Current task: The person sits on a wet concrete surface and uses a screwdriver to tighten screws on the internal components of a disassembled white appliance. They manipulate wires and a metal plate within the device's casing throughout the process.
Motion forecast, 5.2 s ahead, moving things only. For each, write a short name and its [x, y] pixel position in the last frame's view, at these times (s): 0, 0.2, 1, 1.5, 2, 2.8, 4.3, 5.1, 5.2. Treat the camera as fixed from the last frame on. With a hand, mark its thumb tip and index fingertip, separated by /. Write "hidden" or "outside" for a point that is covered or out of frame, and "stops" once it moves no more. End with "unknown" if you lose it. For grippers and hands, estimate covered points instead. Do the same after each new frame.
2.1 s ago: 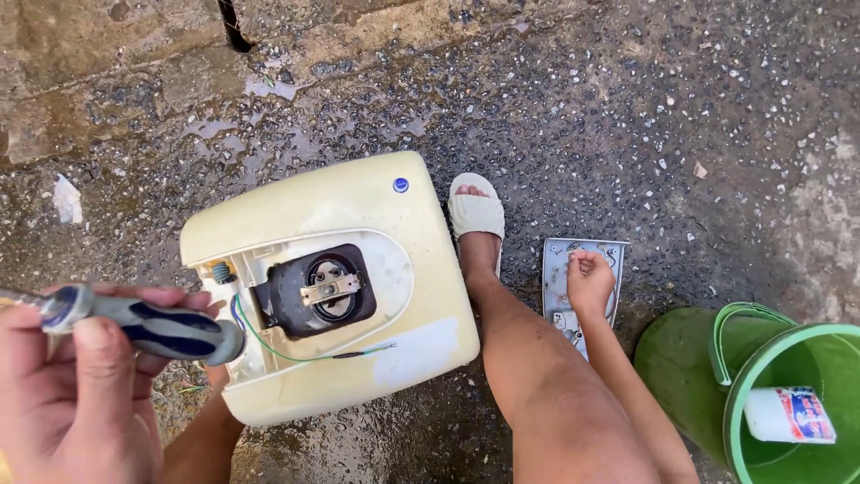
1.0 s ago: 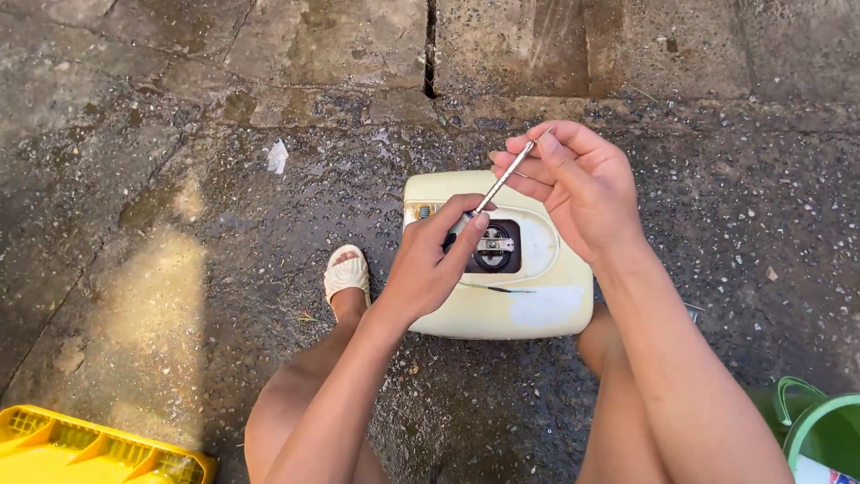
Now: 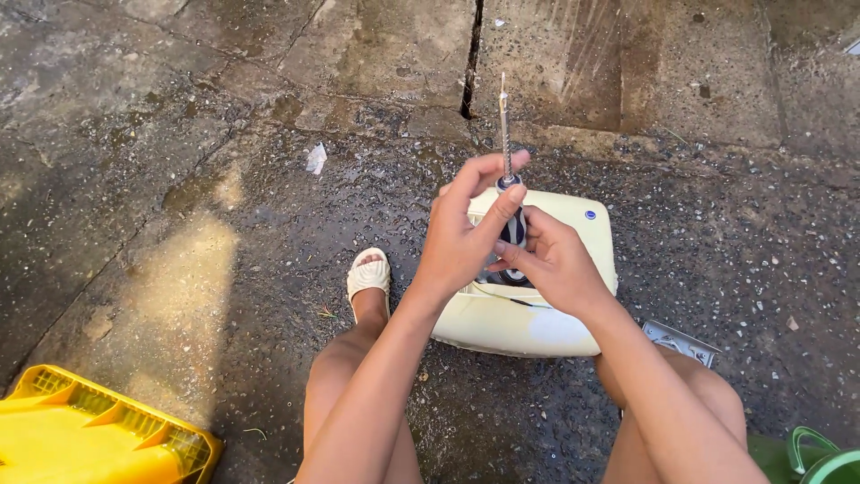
grey and blue screwdriver: [509, 195] [504, 202] [530, 192] [461, 183] [460, 188] [471, 187] [460, 192] stops
small metal screw: [503, 81] [460, 90] [453, 220] hidden hidden hidden hidden hidden hidden
left hand: [518, 187]/[508, 158] [468, 138]/[455, 94] [447, 226]/[457, 208] [457, 218]/[458, 214] [454, 221]/[456, 217] [471, 216]/[461, 172] [471, 218]/[462, 174] [463, 215]/[463, 181] [471, 216]/[462, 175]
right hand: [495, 250]/[493, 226] [500, 253]/[496, 228] [559, 197]/[569, 155] [462, 196]/[442, 158] [460, 196]/[441, 164] [460, 195]/[494, 186] [451, 199]/[475, 183] [456, 202]/[457, 184] [451, 200]/[469, 178]

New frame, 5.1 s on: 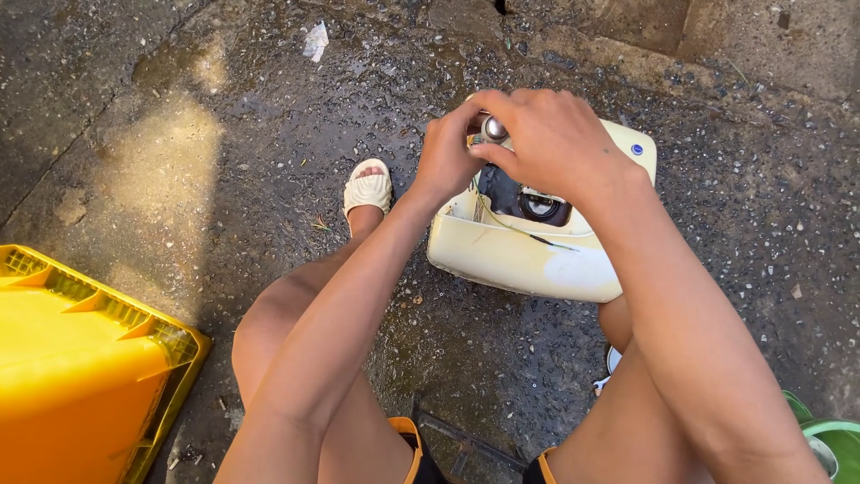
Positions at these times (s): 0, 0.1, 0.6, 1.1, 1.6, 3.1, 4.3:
grey and blue screwdriver: [493, 130] [498, 128] [505, 125] [505, 125] [500, 127] [517, 124] [513, 124]
left hand: [491, 154]/[500, 113] [500, 156]/[500, 105] [492, 153]/[499, 109] [499, 154]/[501, 102] [500, 151]/[509, 106] [513, 225]/[480, 181] [512, 224]/[480, 180]
right hand: [490, 137]/[493, 114] [484, 133]/[509, 109] [488, 135]/[507, 108] [491, 124]/[524, 110] [496, 142]/[514, 131] [521, 111]/[561, 111] [516, 113]/[542, 109]

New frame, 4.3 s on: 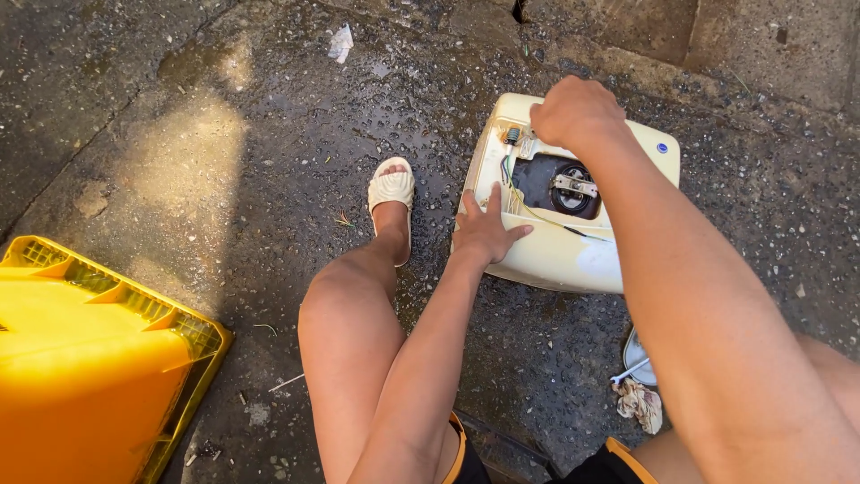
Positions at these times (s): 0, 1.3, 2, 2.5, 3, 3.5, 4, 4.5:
grey and blue screwdriver: [536, 132] [553, 143] hidden hidden hidden hidden hidden hidden
right hand: [541, 121]/[565, 118] [559, 122]/[584, 150] [544, 133]/[547, 108] [543, 128]/[548, 109] [544, 125]/[561, 119] [545, 124]/[564, 116] [538, 121]/[554, 112] [548, 135]/[570, 124]

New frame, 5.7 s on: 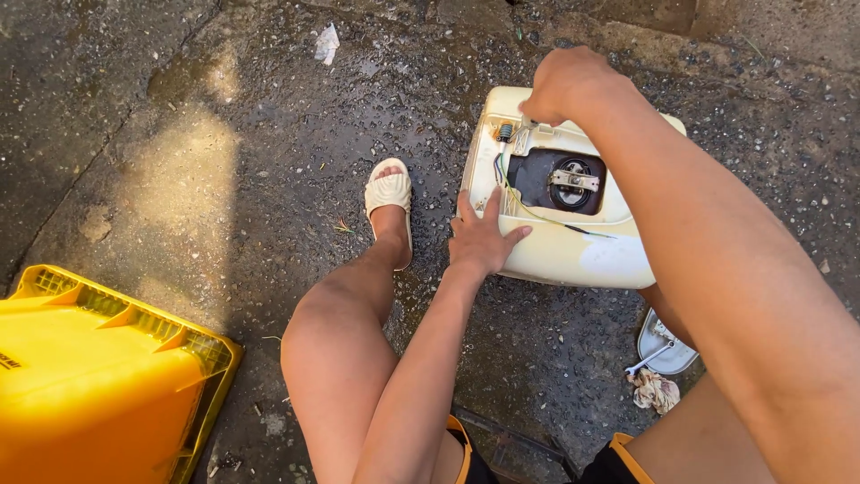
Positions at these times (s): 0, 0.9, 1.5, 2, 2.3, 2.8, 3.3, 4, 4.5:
grey and blue screwdriver: [529, 124] hidden hidden hidden hidden hidden hidden hidden [671, 217]
left hand: [526, 227]/[497, 189] [528, 225]/[493, 194] [522, 230]/[493, 192] [521, 229]/[494, 191] [522, 229]/[494, 191] [521, 230]/[494, 192] [522, 229]/[495, 191] [526, 226]/[492, 194] [497, 174]/[473, 176]
right hand: [539, 121]/[558, 114] [531, 116]/[535, 113] [529, 133]/[550, 115] [545, 119]/[550, 116] [530, 137]/[540, 122] [532, 125]/[540, 111] [529, 138]/[542, 125] [535, 128]/[544, 137] [691, 220]/[665, 205]

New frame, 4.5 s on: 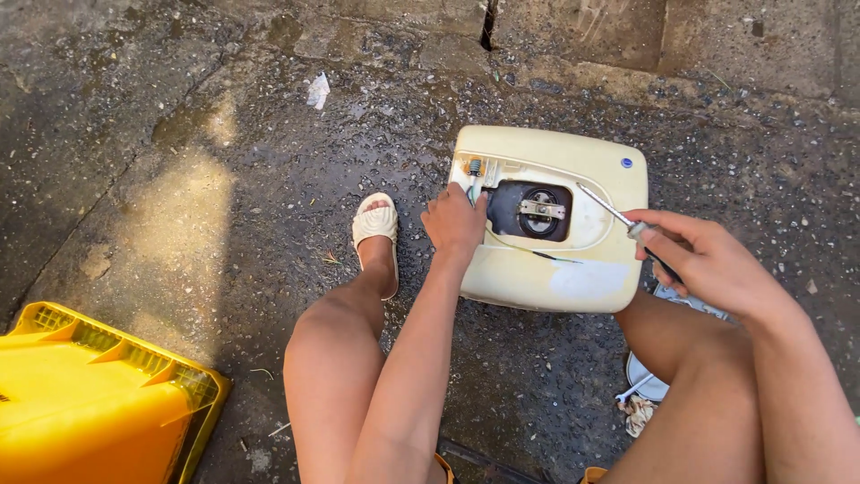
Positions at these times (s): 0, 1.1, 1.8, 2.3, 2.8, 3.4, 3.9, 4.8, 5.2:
grey and blue screwdriver: [636, 230] [495, 126] [496, 125] [498, 125] [496, 123] [633, 138] [690, 181] [706, 142] [696, 122]
green and blue appliance wires: [497, 239] [468, 248] [465, 247] [464, 240] [460, 246] [467, 242] [479, 247] stops
left hand: [480, 195]/[459, 198] [464, 189]/[458, 207] [462, 182]/[463, 203] [459, 181]/[461, 201] [459, 189]/[454, 208] [465, 202]/[457, 177] [467, 211]/[460, 187] [470, 129]/[476, 111] [463, 132]/[472, 116]
right hand: [653, 232]/[631, 219] [488, 153]/[496, 122] [486, 152]/[498, 120] [486, 152]/[500, 120] [487, 152]/[499, 122] [617, 160]/[621, 134] [672, 200]/[677, 174] [706, 134]/[710, 108] [695, 111]/[706, 100]

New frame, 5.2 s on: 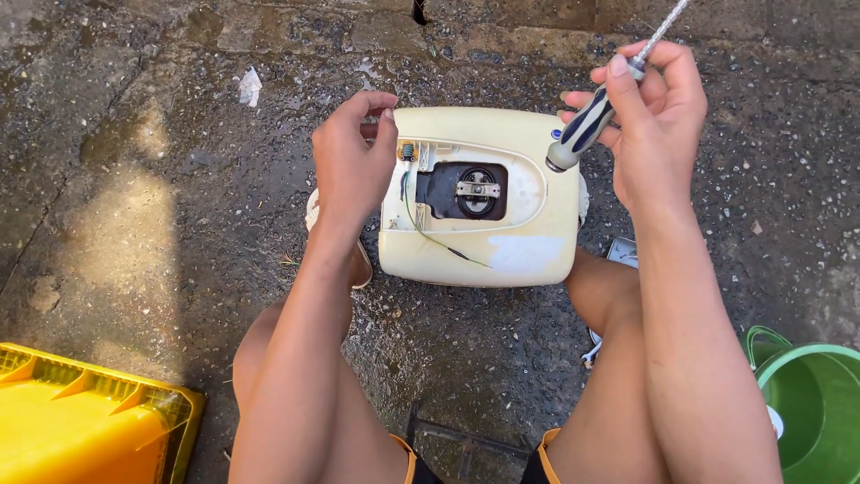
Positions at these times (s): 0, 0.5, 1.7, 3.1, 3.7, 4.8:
grey and blue screwdriver: [621, 81] [561, 100] [446, 51] [444, 79] [451, 159] [417, 139]
grey thermostat with coiled wire: hidden hidden [658, 285] [647, 303] [568, 142] [457, 177]
left hand: [387, 119]/[395, 101] [498, 146]/[504, 128] [470, 94]/[465, 62] [463, 115]/[460, 87] [501, 171]/[476, 178] [456, 176]/[459, 149]
right hand: [618, 69]/[629, 56] [544, 102]/[562, 84] [791, 197]/[799, 189] [647, 319]/[666, 299] [568, 170]/[597, 121] [522, 170]/[517, 144]

